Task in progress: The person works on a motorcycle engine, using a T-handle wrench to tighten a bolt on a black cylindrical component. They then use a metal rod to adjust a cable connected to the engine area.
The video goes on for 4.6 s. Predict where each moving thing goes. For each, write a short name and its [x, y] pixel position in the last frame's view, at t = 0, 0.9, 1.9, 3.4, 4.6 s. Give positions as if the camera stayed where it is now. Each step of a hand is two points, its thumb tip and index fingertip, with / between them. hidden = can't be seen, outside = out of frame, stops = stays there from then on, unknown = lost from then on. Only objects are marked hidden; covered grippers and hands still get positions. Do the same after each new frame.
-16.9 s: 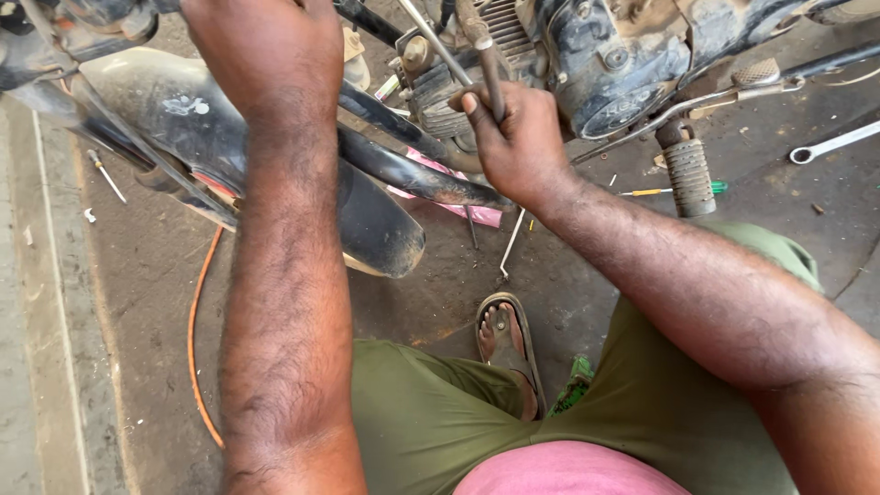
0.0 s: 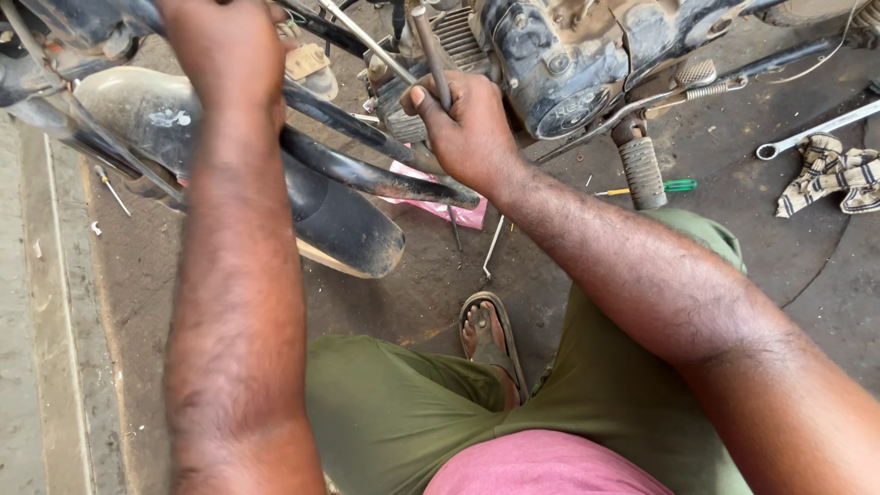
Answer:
metal T-handle wrench: [392, 63] [451, 80] [524, 104] [510, 108] [518, 114]
left hand: outside [321, 24]/[303, 21] outside/[319, 16] outside outside
right hand: [414, 91]/[415, 106] [467, 90]/[460, 114] [581, 134]/[568, 154] [565, 139]/[556, 156] [567, 144]/[563, 160]

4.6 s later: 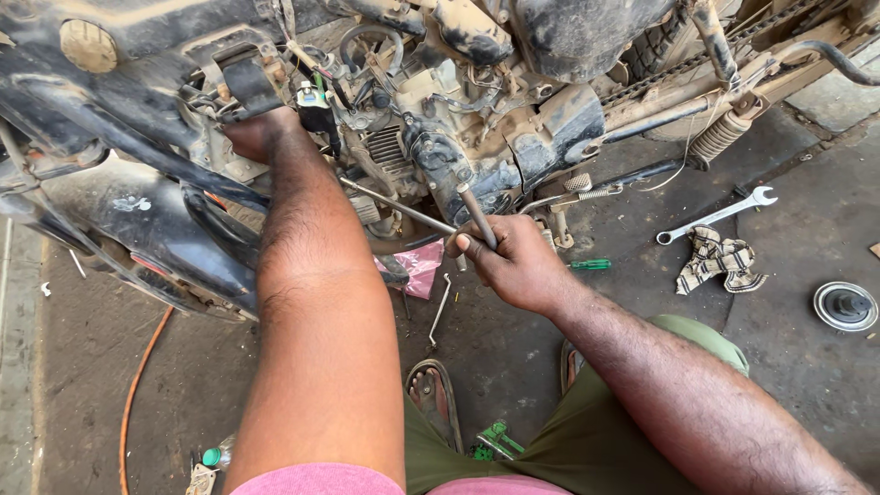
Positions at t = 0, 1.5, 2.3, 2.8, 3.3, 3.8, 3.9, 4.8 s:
metal T-handle wrench: [419, 217] [420, 221] [414, 228] [415, 229] [419, 234] stops
left hand: [248, 82]/[233, 105] [255, 90]/[269, 97] [257, 92]/[266, 86] [244, 98]/[254, 84] [226, 101]/[243, 78] [225, 105]/[216, 84] [227, 117]/[221, 96] [257, 100]/[264, 109]

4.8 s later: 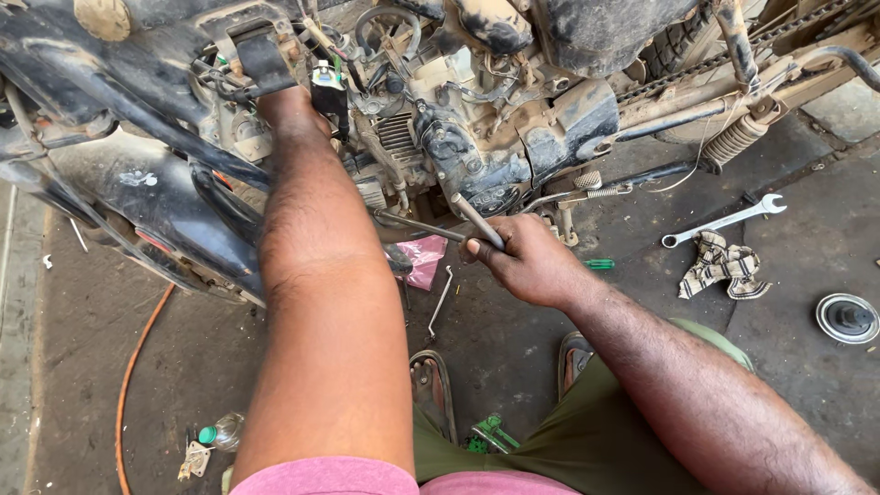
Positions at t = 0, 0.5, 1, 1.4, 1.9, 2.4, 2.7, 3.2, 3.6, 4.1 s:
metal T-handle wrench: [429, 228] [446, 215] [507, 205] [495, 350] [452, 335] [437, 339] stops
black cylindrical ignition coil with cable: [329, 96] [329, 96] [329, 96] [329, 96] [353, 97] [357, 117] [336, 108] [347, 120] [357, 113] [365, 108]
left hand: [269, 79]/[275, 89] [300, 96]/[312, 112] [426, 279]/[424, 270] [344, 158]/[332, 148] [376, 130]/[369, 115] [366, 140]/[369, 122] [359, 134]/[355, 128] [359, 150]/[353, 123] [370, 139]/[361, 127] [378, 136]/[369, 127]
right hand: [470, 247]/[476, 255] [492, 226]/[487, 240] [569, 217]/[560, 198] [468, 326]/[466, 323] [481, 384]/[486, 374] [349, 158]/[333, 154] [334, 81]/[299, 69] [386, 69]/[371, 69] [338, 49]/[338, 44] [352, 27]/[342, 39]

